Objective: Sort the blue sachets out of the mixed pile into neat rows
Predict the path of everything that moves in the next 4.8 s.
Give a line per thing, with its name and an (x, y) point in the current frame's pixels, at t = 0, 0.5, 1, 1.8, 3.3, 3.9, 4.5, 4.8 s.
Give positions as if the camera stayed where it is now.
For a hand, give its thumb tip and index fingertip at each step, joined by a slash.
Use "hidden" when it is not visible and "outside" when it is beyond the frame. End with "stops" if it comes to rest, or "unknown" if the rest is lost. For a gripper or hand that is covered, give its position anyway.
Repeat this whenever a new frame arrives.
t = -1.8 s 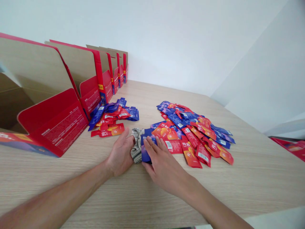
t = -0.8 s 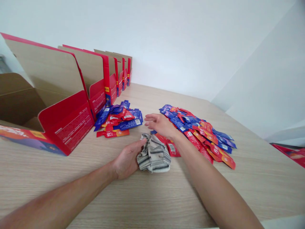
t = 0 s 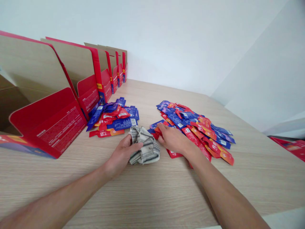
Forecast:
striped grey cloth: (144, 146) (137, 150) (138, 151) (136, 156) (146, 151) (147, 152) (140, 155) (140, 156)
red and orange sachet: (158, 131) (150, 144) (150, 149) (143, 144) (95, 134) stops
blue sachet: (155, 125) (155, 125) (155, 125) (155, 125) hidden (155, 127) (147, 134) (144, 139)
left hand: (145, 143)/(145, 136) (135, 144)/(129, 143) (139, 154)/(136, 152) (140, 155)/(136, 152) (139, 156)/(137, 152) (141, 156)/(138, 151) (140, 155)/(138, 151) (142, 157)/(136, 154)
right hand: (161, 136)/(158, 130) (149, 156)/(146, 136) (153, 166)/(143, 152) (135, 159)/(137, 137) (130, 122)/(131, 114) (152, 127)/(159, 119) (136, 152)/(136, 136) (134, 148)/(137, 134)

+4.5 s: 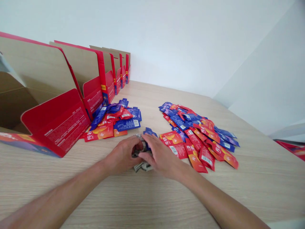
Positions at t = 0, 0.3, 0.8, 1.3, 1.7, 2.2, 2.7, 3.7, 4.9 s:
striped grey cloth: (142, 156) (143, 157) (142, 155) (146, 160) (140, 157) (149, 156) (149, 158) (151, 155) (142, 141)
blue sachet: (150, 135) (147, 140) (150, 153) (150, 146) (148, 150) (146, 132) (105, 128) stops
red and orange sachet: (171, 138) (171, 138) (171, 138) (171, 138) (171, 138) (171, 138) (171, 138) (169, 134) (148, 130)
left hand: (142, 156)/(141, 152) (145, 158)/(139, 155) (145, 158)/(140, 154) (144, 161)/(141, 154) (143, 161)/(140, 153) (146, 162)/(140, 154) (143, 160)/(139, 154) (153, 158)/(147, 139) (136, 126)/(150, 129)
right hand: (139, 153)/(139, 137) (137, 149)/(139, 136) (145, 178)/(143, 154) (157, 146)/(148, 140) (143, 168)/(143, 146) (153, 137)/(137, 127) (114, 129)/(109, 129) (166, 138)/(173, 131) (142, 149)/(144, 129)

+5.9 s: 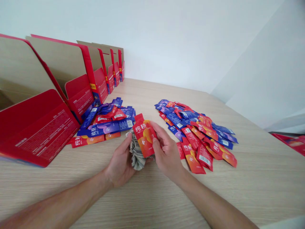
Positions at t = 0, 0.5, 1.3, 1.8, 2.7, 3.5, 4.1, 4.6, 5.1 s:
striped grey cloth: (137, 153) (134, 147) (136, 154) (144, 146) (144, 146) (135, 139) (138, 149) (141, 139) (141, 152)
red and orange sachet: (144, 135) (139, 136) (93, 111) (104, 125) stops
red and orange sachet: (180, 151) (180, 151) (180, 151) (180, 151) (168, 129) (138, 147) (143, 133) (129, 149) (103, 112)
left hand: (134, 134)/(148, 133) (131, 135)/(142, 130) (134, 137)/(141, 133) (132, 133)/(147, 133) (134, 135)/(145, 133) (127, 133)/(142, 130) (130, 133)/(144, 131) (125, 134)/(139, 133) (132, 133)/(146, 132)
right hand: (155, 138)/(150, 122) (134, 155)/(137, 131) (107, 117)/(100, 113) (162, 137)/(155, 124) (172, 131)/(169, 128) (133, 162)/(136, 136) (145, 132)/(144, 119) (134, 158)/(128, 138) (106, 112)/(104, 114)

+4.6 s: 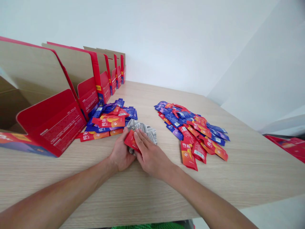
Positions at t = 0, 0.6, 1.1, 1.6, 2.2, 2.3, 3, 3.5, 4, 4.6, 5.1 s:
striped grey cloth: (143, 134) (142, 145) (143, 144) (150, 140) (149, 140) (147, 139) (135, 130) (140, 128) (140, 140) (139, 140) (135, 136)
red and orange sachet: (133, 141) (111, 110) (104, 113) stops
red and orange sachet: hidden hidden hidden hidden (180, 117) (161, 116) (137, 132) (132, 142) (153, 129) (147, 125) (142, 132)
left hand: (129, 130)/(141, 129) (135, 128)/(147, 128) (138, 130)/(148, 128) (141, 130)/(152, 131) (138, 129)/(150, 129) (136, 129)/(148, 128) (130, 130)/(137, 126) (129, 127)/(139, 128) (133, 129)/(145, 126) (138, 133)/(146, 129) (138, 135)/(145, 128)
right hand: (137, 149)/(132, 132) (112, 110)/(111, 111) (121, 114)/(119, 111) unknown

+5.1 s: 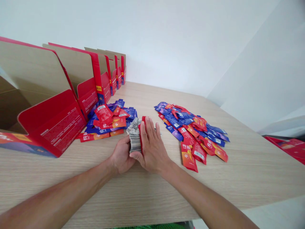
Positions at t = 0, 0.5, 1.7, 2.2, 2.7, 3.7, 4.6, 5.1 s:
striped grey cloth: (135, 136) (135, 138) (145, 137) (151, 142) (149, 144) (135, 141) (139, 139) (138, 141)
red and orange sachet: (142, 132) (141, 135) hidden (98, 121) stops
red and orange sachet: (189, 156) (189, 156) (189, 156) (189, 156) (173, 163) (141, 135) (163, 145) (146, 131)
left hand: (138, 136)/(145, 129) (137, 135)/(145, 130) (141, 136)/(145, 132) (141, 134)/(151, 132) (136, 129)/(150, 132) (139, 134)/(146, 131) (136, 133)/(146, 129) (138, 134)/(146, 129)

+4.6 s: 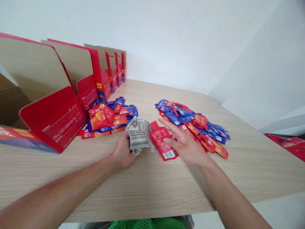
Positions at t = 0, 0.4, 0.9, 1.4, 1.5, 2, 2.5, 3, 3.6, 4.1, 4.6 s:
striped grey cloth: (140, 135) (138, 138) (136, 135) (137, 137) (137, 137) (144, 142) (144, 143) (142, 146) (150, 138) (149, 139) (140, 140)
red and orange sachet: (163, 141) (147, 128) (144, 125) (145, 130) (144, 132) (150, 122) (118, 91) (99, 103) (104, 105) stops
red and orange sachet: (188, 134) (188, 134) (188, 134) (188, 134) (188, 134) (188, 134) (188, 134) (188, 134) (188, 131) (177, 125) (145, 127)
right hand: (163, 135)/(159, 117) (146, 125)/(144, 114) (134, 152)/(142, 124) (139, 147)/(146, 124) (142, 149)/(145, 127) (152, 121)/(152, 113) (116, 91)/(114, 89) (97, 105)/(99, 103) (184, 132)/(188, 133) (181, 119)/(181, 128) (145, 133)/(146, 117)

